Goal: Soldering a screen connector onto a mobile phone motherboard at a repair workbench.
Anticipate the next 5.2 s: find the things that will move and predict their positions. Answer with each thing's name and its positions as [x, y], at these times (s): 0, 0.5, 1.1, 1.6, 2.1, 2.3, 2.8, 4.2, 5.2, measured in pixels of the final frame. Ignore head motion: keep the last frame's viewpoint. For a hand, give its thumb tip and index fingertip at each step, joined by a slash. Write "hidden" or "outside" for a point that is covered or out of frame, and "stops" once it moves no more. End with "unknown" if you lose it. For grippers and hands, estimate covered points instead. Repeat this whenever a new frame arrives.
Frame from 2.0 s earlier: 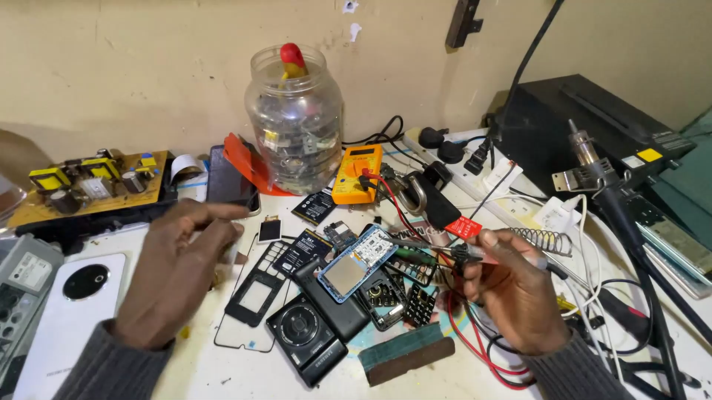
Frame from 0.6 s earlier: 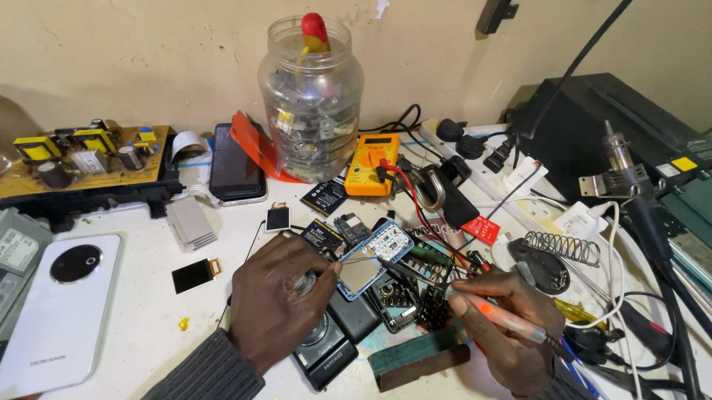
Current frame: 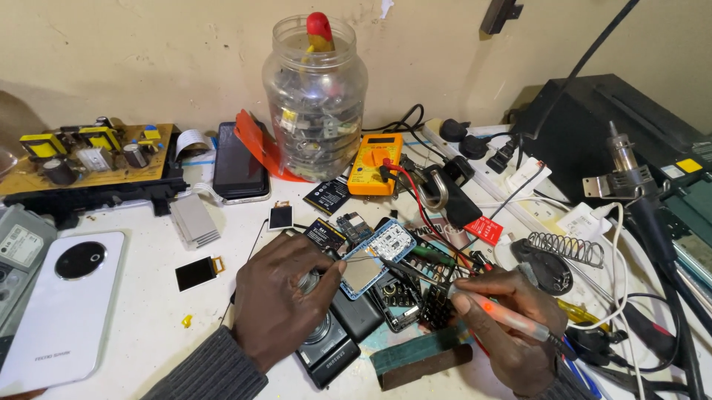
soldering iron with translucent handle: [469, 298] [470, 298] [465, 295] [461, 292] [458, 289] [460, 289] [463, 284] [506, 280] [504, 278]
blue phone body with motherboard: [374, 258] [374, 258] [374, 258] [374, 258] [374, 258] [374, 258] [374, 258] [380, 239] [382, 240]
white solder wire spool: [308, 282] [310, 283] [309, 283] [310, 280] [309, 278] [293, 266] [242, 247] stops
left hand: [341, 264]/[336, 276] [343, 264]/[337, 281] [343, 263]/[335, 275] [341, 261]/[333, 272] [342, 261]/[334, 273] [326, 241]/[318, 258] [379, 280]/[360, 225] [382, 261]/[379, 251] [382, 261]/[380, 252]
right hand: [462, 296]/[463, 279] [461, 296]/[464, 280] [455, 295]/[461, 279] [452, 293]/[457, 275] [450, 291]/[453, 273] [453, 292]/[455, 272] [455, 286]/[457, 270] [506, 284]/[499, 264] [509, 284]/[501, 262]

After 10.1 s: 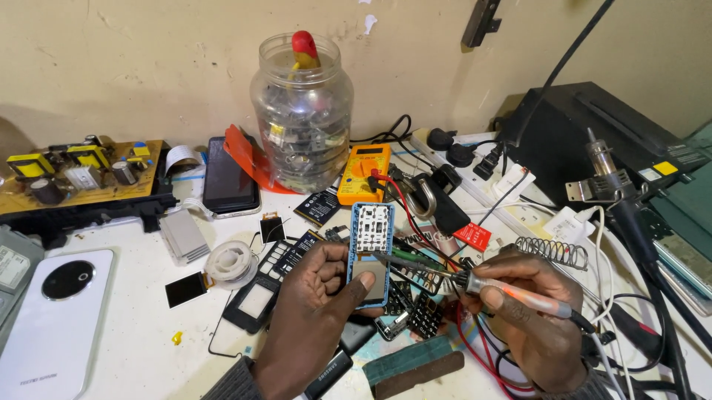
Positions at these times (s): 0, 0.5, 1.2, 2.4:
soldering iron with translucent handle: [489, 287] [494, 285] hidden [702, 290]
left hand: [372, 276]/[370, 261] [371, 276]/[367, 263] [368, 269]/[359, 247] [361, 265]/[352, 241]

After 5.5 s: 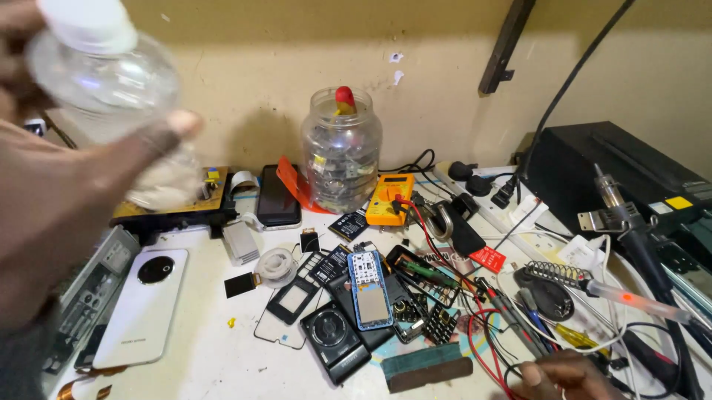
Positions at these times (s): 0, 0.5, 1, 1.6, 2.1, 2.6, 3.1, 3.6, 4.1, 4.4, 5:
clear plastic bottle with white cap: [125, 111] [332, 264] [504, 390] [439, 268] [346, 236] [324, 227] [349, 216] [348, 214] [347, 215] [346, 215] [246, 163]
blue toothbrush: [542, 326] [542, 326] [542, 326] [584, 385] [621, 321] [465, 259] [504, 243] [504, 243] [498, 244] [497, 244] [468, 247]
left hand: [176, 120]/[143, 100] [472, 293]/[474, 258] outside/[497, 329] [463, 313]/[438, 238] [359, 270]/[356, 194] [304, 251]/[351, 199] [328, 231]/[374, 197] [328, 229]/[375, 195] [327, 231]/[374, 197] [327, 231]/[374, 198] [281, 173]/[241, 141]

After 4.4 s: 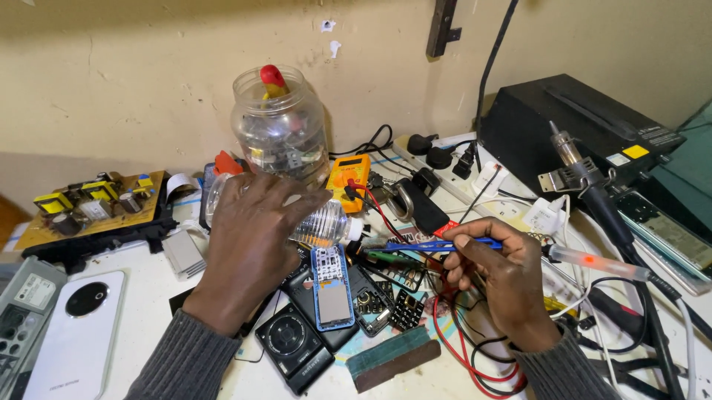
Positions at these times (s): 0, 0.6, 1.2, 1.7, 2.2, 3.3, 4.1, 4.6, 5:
blue phone body with motherboard: [332, 286] [332, 286] [332, 286] [332, 286] [332, 286] [337, 256] [340, 258] stops
clear plastic bottle with white cap: [291, 216] [158, 173] outside outside outside outside hidden hidden hidden
blue toothbrush: [433, 246] [393, 256] [347, 267] [350, 256] [384, 262] [348, 247] [343, 254] [369, 235] [350, 256]
left hand: [278, 234]/[325, 191] [209, 178]/[157, 146] outside outside [343, 279]/[303, 253] [357, 264]/[344, 235] [360, 268]/[349, 241] [356, 269]/[345, 239] [359, 272]/[347, 245]
right hand: [461, 239]/[446, 239] [468, 235]/[454, 232] [454, 239]/[439, 231] [442, 256]/[436, 247] [435, 256]/[429, 245] [388, 245]/[393, 244] [379, 249]/[384, 246] [407, 229]/[412, 225] [391, 249]/[397, 247]

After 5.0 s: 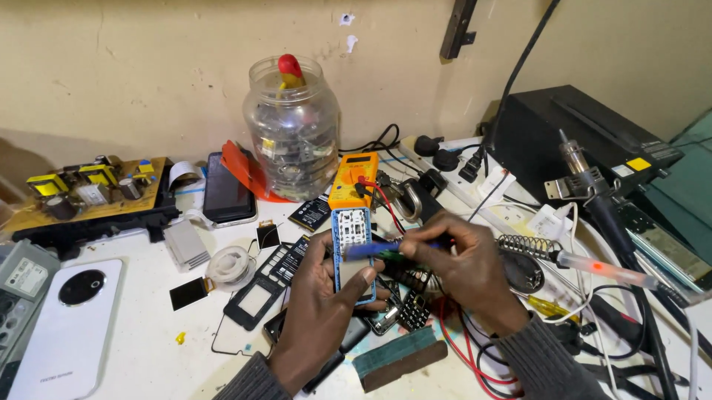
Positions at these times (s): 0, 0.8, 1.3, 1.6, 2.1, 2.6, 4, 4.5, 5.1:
soldering iron with translucent handle: [578, 263] [578, 263] [578, 263] [578, 263] [578, 263] [578, 263] [578, 263] [614, 264] [606, 264]
blue phone body with motherboard: [354, 254] [368, 265] [370, 259] [361, 246] [367, 254] [368, 250] [429, 399] [432, 392] [432, 392]
blue toothbrush: [395, 247] [485, 201] [440, 227] [438, 238] [427, 210] hidden [438, 247] stops
left hand: [371, 269]/[358, 241] [382, 275]/[375, 242] [370, 269]/[354, 240] [372, 262]/[356, 238] [376, 270]/[356, 231] [367, 256]/[356, 211] outside/[428, 360] [402, 375]/[402, 340] [238, 242]/[255, 234]
right hand: [403, 247]/[408, 245] [439, 219]/[426, 223] [405, 253]/[418, 257] [396, 258]/[403, 243] [446, 226]/[437, 210] [427, 241]/[415, 239] [598, 315]/[597, 315] [673, 267]/[654, 253] [606, 256]/[613, 249]

